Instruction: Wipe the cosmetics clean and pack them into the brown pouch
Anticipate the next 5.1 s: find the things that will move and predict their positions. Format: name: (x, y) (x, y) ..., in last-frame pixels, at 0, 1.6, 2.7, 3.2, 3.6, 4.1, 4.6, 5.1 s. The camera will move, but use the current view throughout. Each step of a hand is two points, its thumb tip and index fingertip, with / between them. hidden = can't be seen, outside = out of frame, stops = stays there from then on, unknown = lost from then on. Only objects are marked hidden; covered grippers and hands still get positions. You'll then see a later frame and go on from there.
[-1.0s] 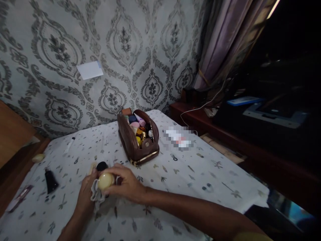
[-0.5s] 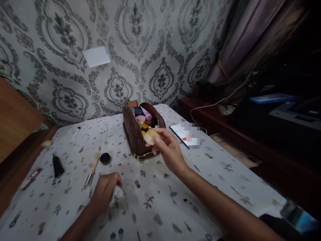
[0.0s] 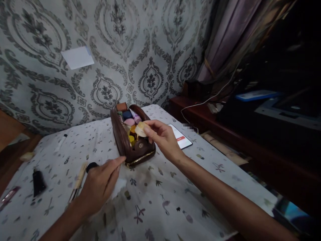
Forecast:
small cream-yellow jar: (142, 129) (150, 118) (126, 108) (126, 110) (129, 111) (136, 117) (130, 114) (126, 111)
white wipe: (116, 187) hidden hidden hidden hidden (77, 196) stops
right hand: (143, 128)/(141, 126) (150, 119)/(147, 117) (127, 111)/(126, 109) (127, 114)/(128, 110) (129, 113)/(130, 111) (137, 120)/(137, 117) (130, 116)/(131, 114) (125, 114)/(128, 111)

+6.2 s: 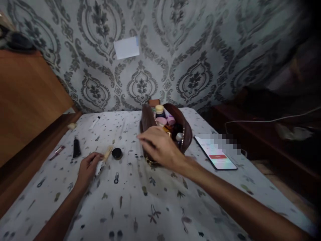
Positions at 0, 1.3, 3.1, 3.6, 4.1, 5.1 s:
white wipe: (99, 167) (120, 166) (107, 169) (109, 171) (111, 174) (119, 176)
round black jar: (117, 153) hidden (118, 164) (119, 166) (120, 160) (157, 139)
left hand: (101, 153)/(103, 158) (121, 153)/(124, 156) (114, 153)/(122, 154) unknown
right hand: (142, 139)/(135, 140) (123, 171)/(118, 162) (111, 175)/(117, 159) (113, 174)/(116, 160) (114, 170)/(117, 151) (153, 147)/(157, 133)

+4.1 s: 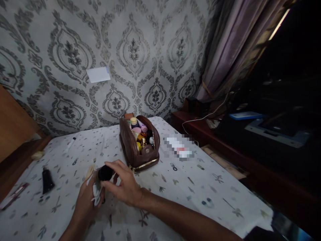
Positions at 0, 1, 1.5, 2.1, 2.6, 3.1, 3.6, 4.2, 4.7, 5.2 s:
white wipe: (96, 192) (106, 191) (108, 192) (110, 193) (109, 191) (109, 192) (101, 185) (85, 183) (98, 189) (101, 188)
round black jar: (105, 173) (135, 145) (138, 134) (139, 140) hidden hidden hidden hidden hidden hidden
beige tube with gold cap: (89, 173) (89, 173) (89, 173) (89, 173) (89, 173) (89, 173) (89, 173) (89, 174) (108, 177) (100, 218)
left hand: (102, 182)/(97, 174) (107, 174)/(111, 176) (110, 175)/(114, 181) (111, 177)/(115, 181) (111, 176)/(115, 181) (111, 174)/(116, 180) (107, 176)/(109, 180) (87, 184)/(85, 182) (105, 190)/(103, 188) (107, 185)/(108, 177)
right hand: (100, 185)/(101, 164) (132, 152)/(133, 140) (137, 136)/(135, 129) (137, 141)/(134, 138) (144, 139)/(136, 131) (143, 139)/(134, 127) (121, 168)/(112, 166) (109, 194)/(103, 191) (108, 181)/(107, 184) (103, 198)/(103, 205)

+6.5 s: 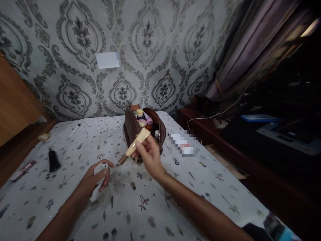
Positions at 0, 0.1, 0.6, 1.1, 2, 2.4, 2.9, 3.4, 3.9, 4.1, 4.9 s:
white wipe: (99, 181) (99, 181) (102, 181) (104, 183) (107, 183) (106, 183) (106, 185) (77, 155) (58, 166) (73, 159) (90, 166)
beige tube with gold cap: (135, 145) (152, 129) (150, 125) (147, 130) stops
black tube with silver cap: (53, 160) (53, 160) (53, 160) (53, 160) (53, 160) (53, 160) (53, 160) (53, 160) (56, 157) (81, 148) (104, 170)
left hand: (110, 167)/(112, 167) (109, 167)/(112, 167) (113, 167)/(115, 170) (116, 171)/(117, 173) (119, 173)/(120, 176) (119, 174)/(119, 176) (119, 174)/(120, 174) (81, 154)/(81, 154) (62, 162)/(56, 164) (81, 157)/(76, 157) (97, 160)/(98, 160)
right hand: (138, 139)/(138, 137) (152, 126)/(155, 125) (149, 125)/(151, 119) (150, 126)/(148, 117) unknown

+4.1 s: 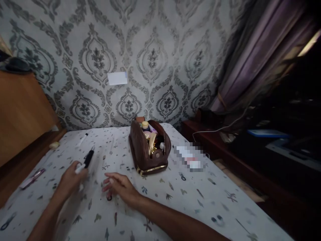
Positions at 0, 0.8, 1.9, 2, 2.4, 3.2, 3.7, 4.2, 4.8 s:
white wipe: (80, 169) (97, 177) (107, 189) (105, 187) (105, 180) (110, 188) (110, 201) (111, 197) (113, 195)
black tube with silver cap: (88, 158) (109, 181) (108, 170) (105, 169) (109, 174) (119, 183) (114, 181) (150, 144) (162, 129)
left hand: (88, 167)/(83, 167) (103, 171)/(104, 171) (112, 173)/(113, 170) (109, 171)/(112, 169) (112, 180)/(113, 173) (109, 183)/(116, 174) (117, 186)/(117, 177) (116, 180)/(117, 181) (120, 180)/(121, 184)
right hand: (110, 180)/(104, 176) (106, 187)/(104, 187) (115, 177)/(110, 177) (111, 180)/(109, 181) (116, 189)/(118, 169) (127, 191)/(129, 192) (118, 204)/(118, 177) (150, 162)/(150, 159) (162, 137)/(163, 136)

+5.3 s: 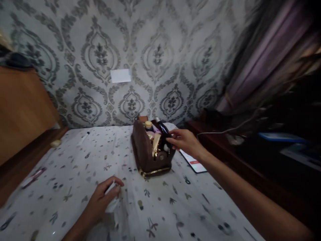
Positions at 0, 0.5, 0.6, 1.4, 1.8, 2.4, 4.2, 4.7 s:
white wipe: (112, 197) (115, 198) (115, 199) (116, 201) (116, 201) (117, 202) hidden (85, 148)
black tube with silver cap: (164, 131) (164, 133) (163, 133) (162, 142) (162, 142) hidden hidden hidden
beige makeup sponge: (56, 143) (56, 143) (56, 143) (56, 143) (56, 143) (56, 143) hidden (90, 150)
left hand: (121, 183)/(122, 187) (123, 183)/(123, 188) (123, 184)/(123, 189) (125, 187)/(125, 192) stops
right hand: (166, 139)/(167, 137) (168, 142)/(164, 136) (168, 141)/(164, 135) (164, 141)/(164, 146) (163, 143)/(164, 144) (160, 145)/(163, 145) (106, 194)/(107, 197) (103, 186)/(105, 173)

